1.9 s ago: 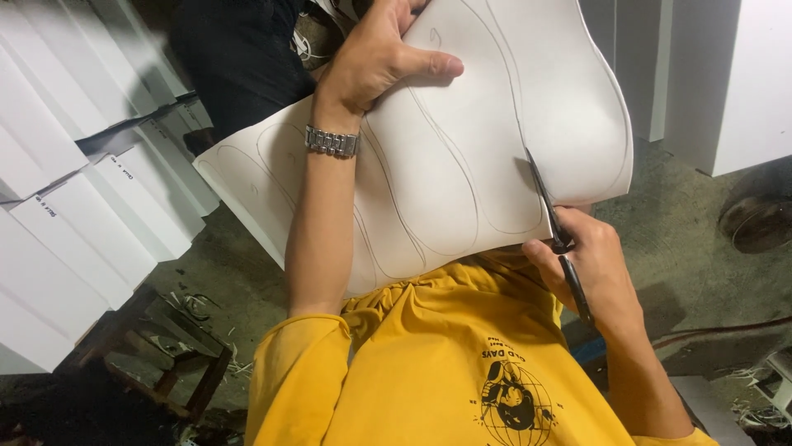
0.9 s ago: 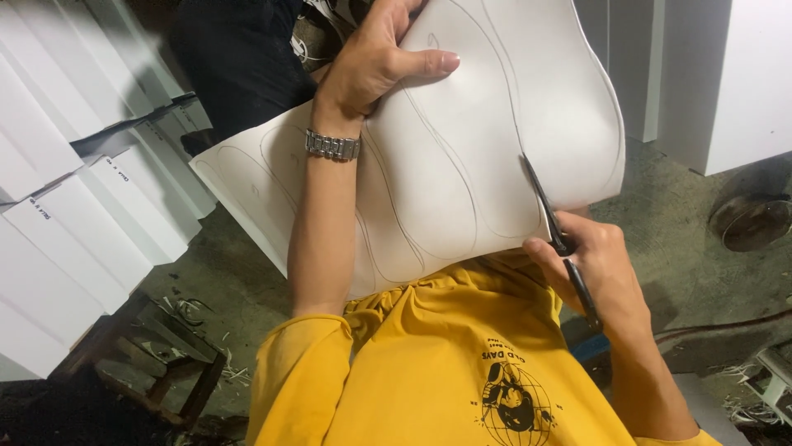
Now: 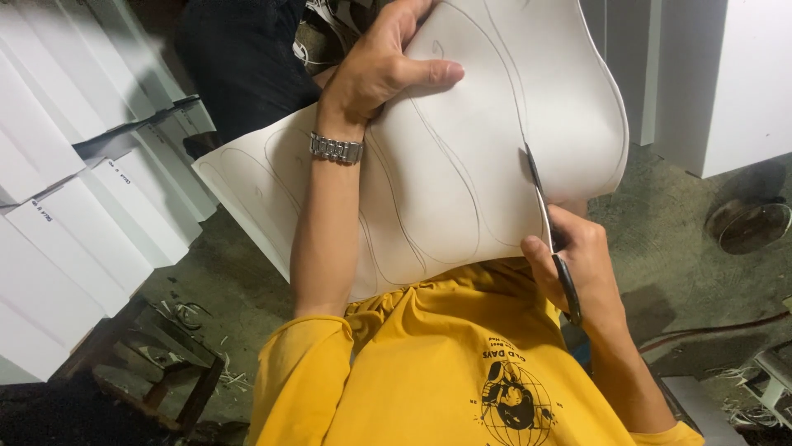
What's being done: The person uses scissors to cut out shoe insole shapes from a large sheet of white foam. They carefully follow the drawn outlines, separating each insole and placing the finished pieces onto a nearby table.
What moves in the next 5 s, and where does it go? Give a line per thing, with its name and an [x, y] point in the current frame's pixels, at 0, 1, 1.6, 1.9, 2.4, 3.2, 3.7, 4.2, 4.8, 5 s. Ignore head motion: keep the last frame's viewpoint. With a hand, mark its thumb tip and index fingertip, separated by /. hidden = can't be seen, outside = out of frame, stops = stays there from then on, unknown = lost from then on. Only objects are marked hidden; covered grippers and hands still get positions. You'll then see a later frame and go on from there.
black-handled scissors: [553, 238] [546, 216] [545, 206] [550, 197] [558, 180] [559, 170] [560, 147] [558, 124] [557, 100] [567, 106]
large white foam sheet with outlines: [415, 161] [416, 158] [413, 161] [414, 164] [404, 171] [397, 178] [393, 180] [386, 178] [257, 314] [257, 314]
white foam insole piece: [569, 90] [571, 75] [573, 65] [580, 59] [576, 51] [578, 40] [581, 31] [576, 21] outside [611, 3]
left hand: [465, 67]/[477, 1] [466, 68]/outside [466, 73]/outside [480, 83]/[476, 27] [478, 75]/[449, 35] [482, 64]/[443, 35] [488, 70]/[442, 38] [486, 72]/[440, 36] outside outside
right hand: [527, 238]/[547, 253] [517, 206]/[541, 237] [510, 197]/[552, 223] [510, 193]/[555, 211] [514, 181]/[580, 200] [510, 175]/[580, 185] [509, 153]/[582, 161] [505, 128]/[579, 138] [498, 102]/[573, 112] [504, 110]/[589, 121]

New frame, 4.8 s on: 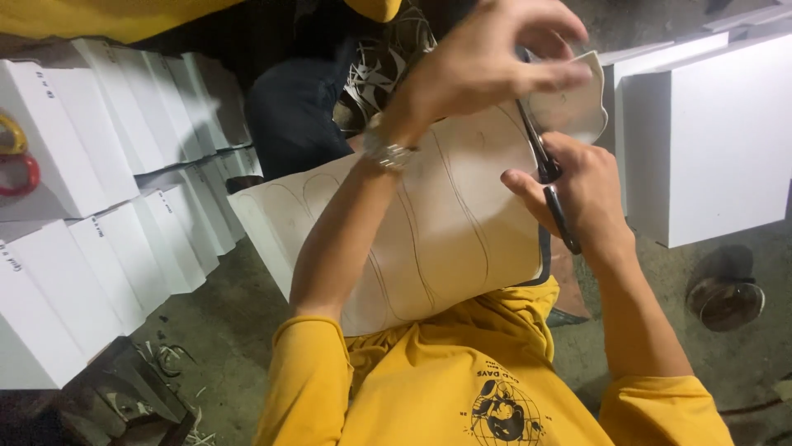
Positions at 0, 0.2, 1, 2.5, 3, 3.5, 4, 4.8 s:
black-handled scissors: [548, 171] [556, 176] [567, 238] [517, 333] [501, 385] [496, 373] [503, 373] [504, 372]
white foam insole piece: [570, 105] [583, 110] [519, 75] [406, 349] [399, 354] [401, 337] [415, 337] [426, 335]
left hand: [578, 69]/[576, 44] [599, 70]/[596, 67] [441, 99]/[423, 64] [423, 376]/[400, 311] [418, 383]/[387, 317] [422, 361]/[388, 292] [433, 355]/[413, 301] [440, 354]/[422, 303]
right hand: [504, 169]/[560, 181] [509, 175]/[573, 188] [541, 236]/[537, 246] [485, 332]/[486, 293] [451, 420]/[486, 360] [443, 394]/[496, 366] [450, 406]/[506, 365] [454, 407]/[513, 368]

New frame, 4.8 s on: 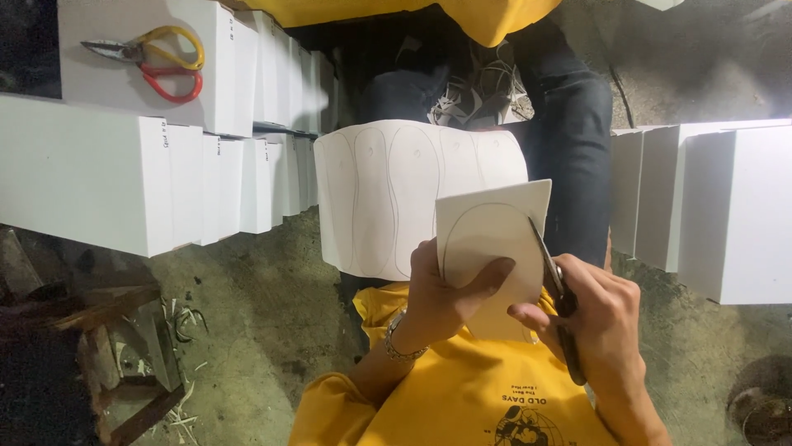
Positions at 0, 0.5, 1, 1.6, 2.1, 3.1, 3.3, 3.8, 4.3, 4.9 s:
black-handled scissors: [562, 297] [566, 293] [556, 298] [550, 325] [549, 314] [565, 296] [565, 299] [573, 298] [580, 284] [558, 272]
white foam insole piece: [494, 254] [497, 256] [495, 249] [464, 241] [476, 250] [498, 259] [499, 258] [504, 270] [495, 268] [447, 252]
left hand: [507, 265]/[493, 233] [510, 272]/[497, 238] [505, 260]/[501, 237] [470, 244]/[466, 218] [486, 257]/[478, 230] [510, 269]/[509, 245] [513, 257]/[505, 255] [522, 273]/[528, 268] [524, 275]/[506, 275] [487, 260]/[519, 273]
right hand: [511, 315]/[567, 306] [514, 311]/[570, 303] [518, 313]/[540, 254] [518, 332]/[523, 312] [509, 323]/[528, 311] [521, 319]/[562, 303] [525, 327]/[568, 306] [526, 330]/[583, 307] [532, 316]/[591, 298] [513, 292]/[543, 264]

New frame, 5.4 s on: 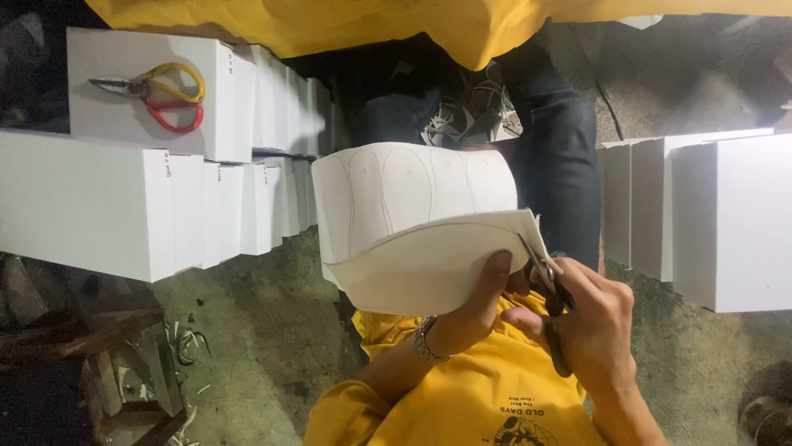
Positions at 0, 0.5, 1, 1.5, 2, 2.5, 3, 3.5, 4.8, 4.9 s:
black-handled scissors: [551, 290] [559, 291] [566, 290] [567, 287] [565, 286] [558, 279] [562, 276] stops
white foam insole piece: [432, 263] [425, 261] [416, 255] [409, 240] [408, 226] [406, 217] [412, 211] [412, 211] [427, 203] [436, 200]
left hand: [512, 263]/[515, 268] [478, 261]/[515, 271] [469, 251]/[510, 269] [474, 263]/[501, 265] [491, 292]/[496, 254] [488, 265]/[452, 211] [494, 266]/[478, 218] [497, 261]/[470, 209] [503, 273]/[484, 216] [489, 272]/[467, 203]
right hand: [502, 317]/[553, 299] [513, 323]/[560, 302] [517, 331]/[556, 290] [514, 326]/[562, 294] [517, 328]/[571, 305] [510, 316]/[555, 280] [513, 309]/[555, 270] [516, 330]/[546, 260] [519, 314]/[575, 289] [521, 313]/[580, 290]

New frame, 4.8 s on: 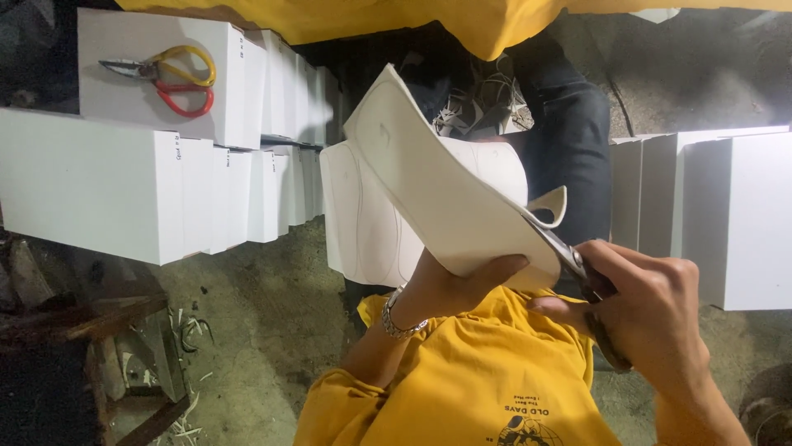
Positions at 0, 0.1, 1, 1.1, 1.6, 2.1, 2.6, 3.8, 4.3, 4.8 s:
white foam insole piece: [443, 197] [454, 194] [438, 203] [450, 207] [454, 207] [471, 213] [474, 223] [489, 222] [496, 226] [506, 236]
left hand: [519, 269]/[500, 211] [507, 267]/[484, 197] [499, 245]/[479, 211] [505, 249]/[483, 207] [509, 251]/[489, 209] [501, 256]/[474, 208] [498, 229]/[468, 197] [519, 242]/[496, 199] [524, 250]/[508, 210] [508, 219]/[499, 203]
right hand: [535, 310]/[591, 287] [536, 309]/[596, 287] [528, 314]/[588, 282] [526, 319]/[584, 279] [518, 311]/[581, 273] [522, 308]/[593, 282] [510, 304]/[589, 290] [515, 308]/[592, 289] [519, 304]/[601, 288] [520, 308]/[583, 270]

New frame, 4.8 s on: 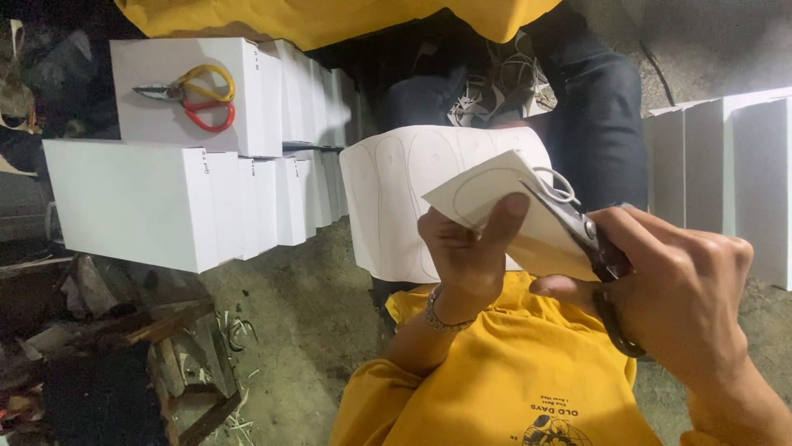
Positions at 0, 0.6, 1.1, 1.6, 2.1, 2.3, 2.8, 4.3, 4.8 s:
black-handled scissors: [599, 254] [609, 250] [612, 251] [610, 254] [609, 255] [614, 255] [603, 260] [593, 272] [602, 266]
white foam insole piece: [515, 221] [511, 227] [503, 232] [501, 246] [497, 256] [495, 259] [496, 262] [430, 250] [402, 227]
left hand: [515, 202]/[507, 187] [531, 216]/[520, 181] [525, 225]/[533, 196] [524, 248]/[533, 223] [529, 261]/[533, 243] [529, 262]/[524, 252] [473, 264]/[486, 262] [547, 265]/[541, 228] [505, 231]/[538, 239]
right hand: [537, 295]/[607, 251] [548, 291]/[622, 256] [553, 296]/[629, 260] [559, 301]/[634, 266] [554, 300]/[633, 270] [561, 307]/[628, 260] [554, 309]/[617, 274] [544, 315]/[597, 272] [546, 307]/[607, 269]

